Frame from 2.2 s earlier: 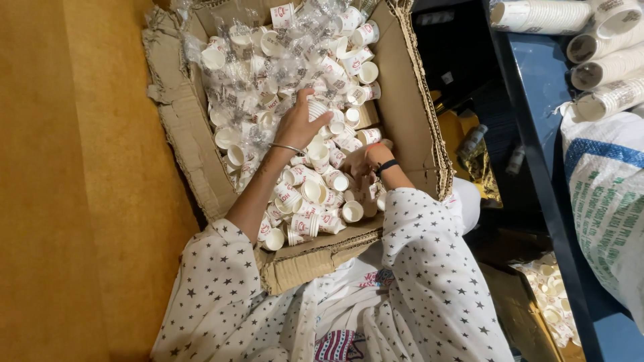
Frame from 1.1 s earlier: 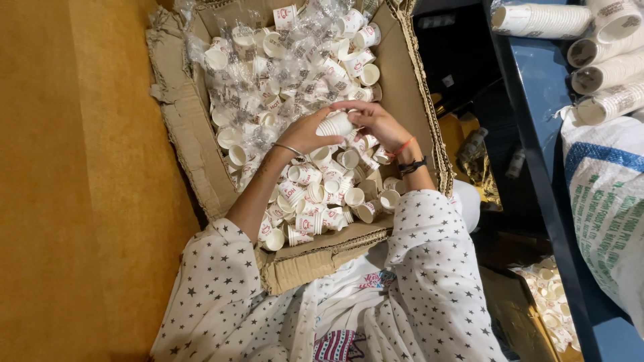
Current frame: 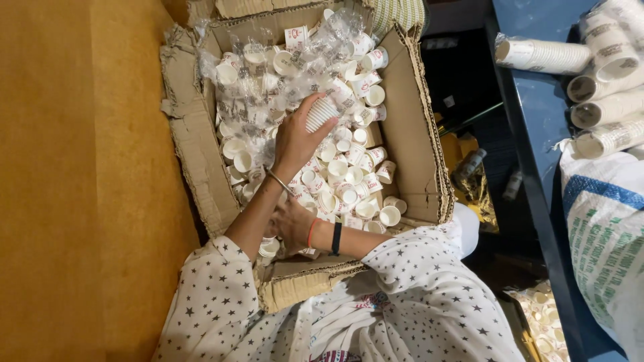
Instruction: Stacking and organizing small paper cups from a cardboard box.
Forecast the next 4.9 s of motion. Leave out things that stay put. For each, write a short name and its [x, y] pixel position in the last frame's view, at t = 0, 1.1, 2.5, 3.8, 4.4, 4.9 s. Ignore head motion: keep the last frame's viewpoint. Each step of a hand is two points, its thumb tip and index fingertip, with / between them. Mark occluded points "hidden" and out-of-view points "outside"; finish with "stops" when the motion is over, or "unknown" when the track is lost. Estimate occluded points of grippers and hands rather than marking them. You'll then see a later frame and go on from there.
stack of white paper cups: [321, 114] [318, 118] [329, 129] [316, 138] [316, 127] [327, 130]
left hand: [335, 121]/[321, 94] [333, 127]/[322, 99] [341, 138]/[338, 109] [327, 146]/[316, 128] [326, 135]/[313, 113] [339, 145]/[330, 117]
right hand: [286, 259]/[265, 229] [367, 144]/[349, 124] [356, 134]/[355, 127] [339, 164]/[355, 149] [323, 181]/[318, 159] [354, 139]/[353, 117]

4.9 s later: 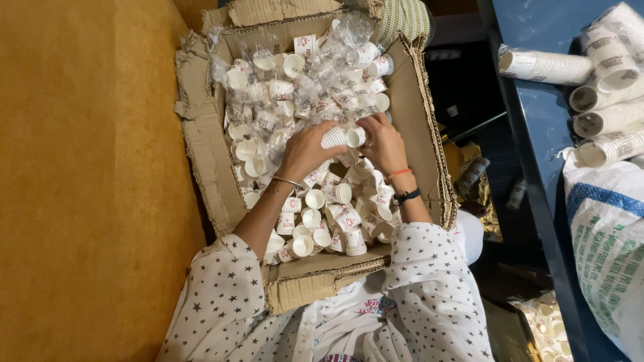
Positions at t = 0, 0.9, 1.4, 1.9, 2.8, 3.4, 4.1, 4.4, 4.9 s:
stack of white paper cups: [334, 137] [331, 130] [336, 144] [346, 148] [336, 136] [388, 110] stops
left hand: [345, 151]/[337, 124] [340, 137]/[328, 120] [337, 158]/[332, 133] [339, 169]/[344, 138] [341, 135]/[335, 119] [300, 136]/[296, 129] [282, 143]/[295, 136] [292, 177]/[293, 176] [289, 157]/[297, 140]
right hand: [360, 146]/[359, 125] [357, 171]/[361, 161] [365, 172]/[351, 161] [359, 159]/[352, 133] [321, 178]/[352, 106] [363, 136]/[412, 91] [361, 132]/[411, 89] stops

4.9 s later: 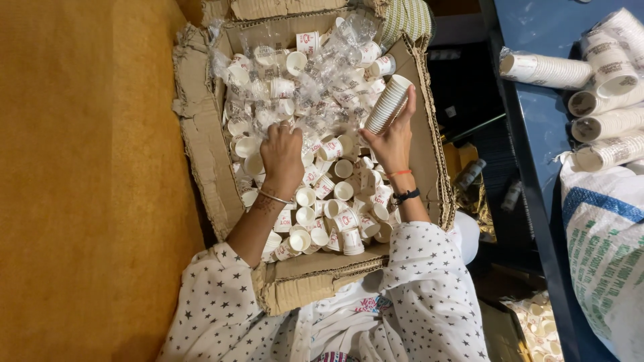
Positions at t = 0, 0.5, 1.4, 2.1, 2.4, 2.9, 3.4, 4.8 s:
stack of white paper cups: [387, 105] [386, 105] [395, 103] [419, 96] [408, 108] [360, 123] [349, 127] [340, 147]
clear plastic sleeve: hidden [305, 117] [336, 141] [344, 153] [350, 139] [356, 127] [349, 125] [340, 147]
left hand: [288, 153]/[296, 136] [301, 131]/[306, 126] [340, 136]/[333, 139] [346, 161]/[351, 147] [345, 159]/[350, 121] [343, 157]/[345, 111] [350, 148]/[352, 104] [340, 155]/[347, 119]
right hand: [359, 130]/[413, 88] [359, 130]/[413, 89] [360, 125]/[426, 90] [383, 113]/[455, 85] [404, 118]/[438, 88] [362, 127]/[381, 113] [348, 146]/[341, 134] [333, 153]/[342, 118]

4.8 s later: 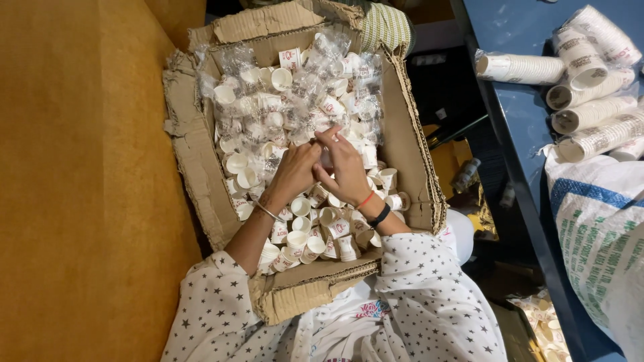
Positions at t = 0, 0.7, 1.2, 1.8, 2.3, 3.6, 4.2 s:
stack of white paper cups: [326, 157] [339, 142] hidden hidden hidden hidden hidden
clear plastic sleeve: [326, 157] [339, 142] hidden hidden hidden hidden hidden
left hand: [327, 165]/[331, 129] [303, 124]/[310, 128] [309, 126]/[322, 130] [309, 159]/[293, 131] [286, 151]/[256, 123] [295, 146]/[272, 124] [320, 146]/[319, 152]
right hand: [320, 163]/[325, 129] [357, 136]/[365, 120] [475, 124]/[463, 102] [350, 131]/[343, 125] [319, 164]/[319, 153] [283, 262]/[249, 255] [325, 175]/[311, 130]

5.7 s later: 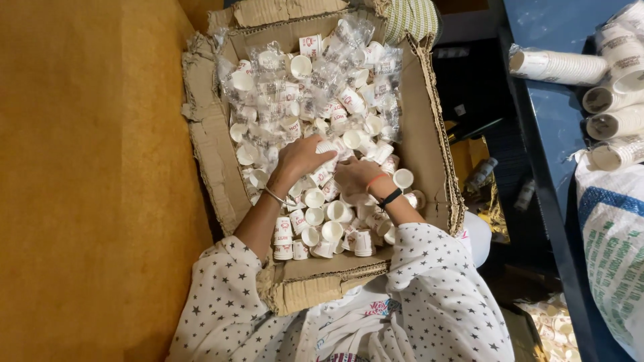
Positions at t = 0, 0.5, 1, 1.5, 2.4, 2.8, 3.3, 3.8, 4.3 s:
short stack of white paper cups: [326, 149] [323, 148] [333, 148] [328, 146] [329, 147] [337, 154] [337, 152] [327, 150] [316, 163]
left hand: [335, 155]/[319, 141] [331, 156]/[315, 138] [337, 167]/[336, 137] [343, 156]/[340, 141] [342, 150]/[336, 137] [344, 174]/[349, 143] [348, 164]/[345, 138] [339, 163]/[331, 146] [323, 175]/[305, 164]
right hand: [347, 192]/[341, 174] [342, 197]/[335, 183] [342, 137]/[337, 128] [337, 138]/[335, 116] [356, 131]/[354, 118] [386, 115]/[378, 109] [357, 123]/[343, 120] [344, 139]/[347, 125] [339, 159]/[340, 158]

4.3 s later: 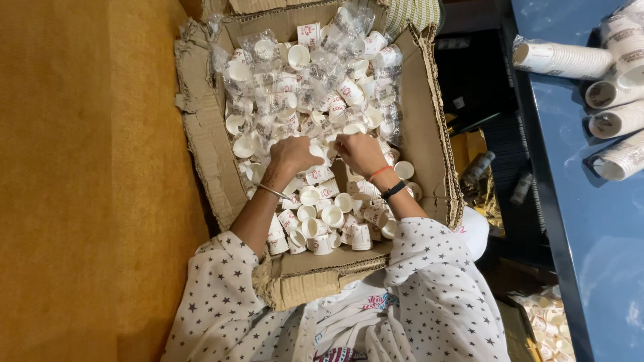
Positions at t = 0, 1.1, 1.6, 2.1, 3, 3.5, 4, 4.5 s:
short stack of white paper cups: [316, 152] [326, 125] [326, 145] [335, 155] [329, 138] [327, 136] [320, 146] [325, 142]
left hand: [324, 165]/[305, 153] [337, 134]/[325, 112] [327, 158]/[330, 135] [338, 165]/[341, 144] [339, 151]/[330, 131] [337, 144]/[331, 125] [325, 156]/[318, 144] [331, 156]/[320, 143]
right hand: [340, 148]/[341, 147] [332, 165]/[327, 148] [355, 170]/[351, 166] [362, 176]/[356, 174] [373, 118]/[373, 120] [347, 121]/[339, 122] [327, 150]/[324, 133] [358, 132]/[353, 134]

